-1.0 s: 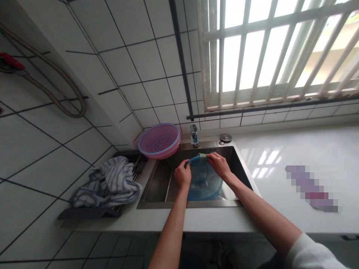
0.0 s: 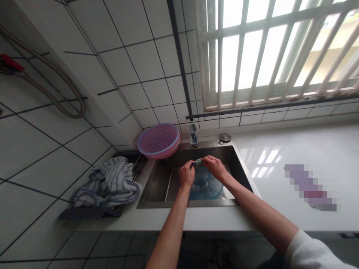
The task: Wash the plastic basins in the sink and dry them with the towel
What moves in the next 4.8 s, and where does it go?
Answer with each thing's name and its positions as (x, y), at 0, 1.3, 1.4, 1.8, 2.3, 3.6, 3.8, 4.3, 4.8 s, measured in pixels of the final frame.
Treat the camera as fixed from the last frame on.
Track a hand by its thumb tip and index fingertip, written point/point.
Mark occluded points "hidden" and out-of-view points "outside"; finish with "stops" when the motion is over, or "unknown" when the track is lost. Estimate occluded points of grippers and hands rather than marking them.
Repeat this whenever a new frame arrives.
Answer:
small green sponge: (198, 161) (201, 161) (200, 160) (199, 161) (200, 160) (201, 162) (207, 158) stops
left hand: (195, 165)/(197, 163) (195, 164)/(197, 160) (196, 164)/(199, 160) (195, 164)/(198, 160) (194, 163)/(197, 161) (197, 165)/(201, 161) (187, 162)/(189, 158) (187, 162)/(188, 158) (190, 162)/(192, 158)
right hand: (204, 163)/(201, 161) (206, 162)/(201, 159) (204, 163)/(198, 160) (206, 162)/(200, 159) (206, 161)/(201, 158) (205, 164)/(199, 161) (211, 159)/(206, 155) stops

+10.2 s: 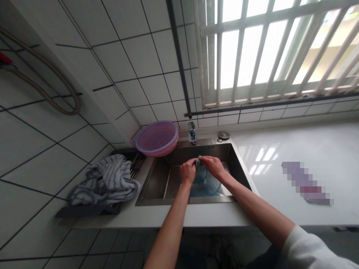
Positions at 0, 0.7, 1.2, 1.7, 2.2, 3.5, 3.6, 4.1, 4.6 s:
small green sponge: (198, 161) (207, 158) (207, 153) (201, 158) (201, 156) (206, 154) (199, 158) (199, 156) (202, 155)
left hand: (194, 163)/(198, 159) (186, 161)/(187, 157) (188, 162)/(188, 157) (197, 163)/(200, 159) (193, 161)/(196, 158) (189, 160)/(191, 157) (192, 161)/(195, 158) (190, 160)/(191, 158) (192, 160)/(195, 156)
right hand: (204, 161)/(199, 158) (210, 158)/(207, 155) (212, 155)/(208, 152) (204, 161)/(199, 159) (205, 160)/(200, 156) (208, 157)/(205, 153) (205, 159)/(200, 156) stops

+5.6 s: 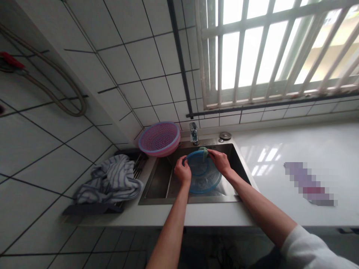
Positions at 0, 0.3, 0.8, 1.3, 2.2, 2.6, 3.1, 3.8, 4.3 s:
small green sponge: (205, 152) (199, 158) (206, 153) (208, 152) (212, 151) (208, 154) (209, 153) (202, 157) (205, 154)
left hand: (186, 160)/(188, 156) (194, 161)/(197, 158) (187, 160)/(188, 157) (185, 161)/(186, 157) (184, 161)/(182, 156) (191, 161)/(191, 154) (187, 160)/(188, 156) (192, 161)/(194, 157) (188, 160)/(190, 156)
right hand: (209, 155)/(205, 151) (207, 159)/(201, 156) (209, 156)/(205, 152) (210, 155)/(207, 152) (215, 153)/(213, 149) (213, 156)/(209, 152) (213, 155)/(210, 152) (208, 158)/(203, 155) (208, 157)/(205, 153)

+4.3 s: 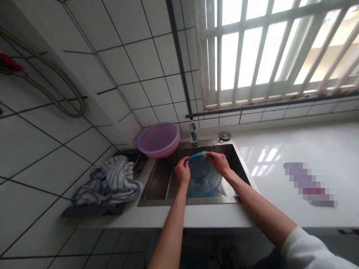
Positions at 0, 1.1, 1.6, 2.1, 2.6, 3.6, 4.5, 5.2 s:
left hand: (187, 161)/(189, 157) (192, 162)/(193, 156) (187, 160)/(188, 156) (191, 160)/(193, 157) (195, 162)/(198, 159) (188, 160)/(189, 156) (193, 162)/(194, 157) (193, 162)/(195, 158)

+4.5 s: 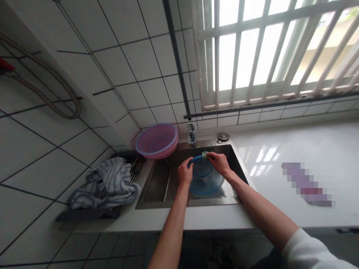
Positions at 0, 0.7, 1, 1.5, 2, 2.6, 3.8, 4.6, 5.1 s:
small green sponge: (205, 155) (202, 156) (207, 153) (201, 157) (199, 159) (209, 152) (200, 158) (201, 157) (206, 155)
left hand: (192, 164)/(193, 158) (192, 163)/(194, 159) (189, 162)/(190, 158) (193, 163)/(195, 159) (192, 163)/(195, 159) (184, 162)/(184, 158) (189, 163)/(191, 159) (190, 163)/(192, 159) (187, 160)/(189, 167)

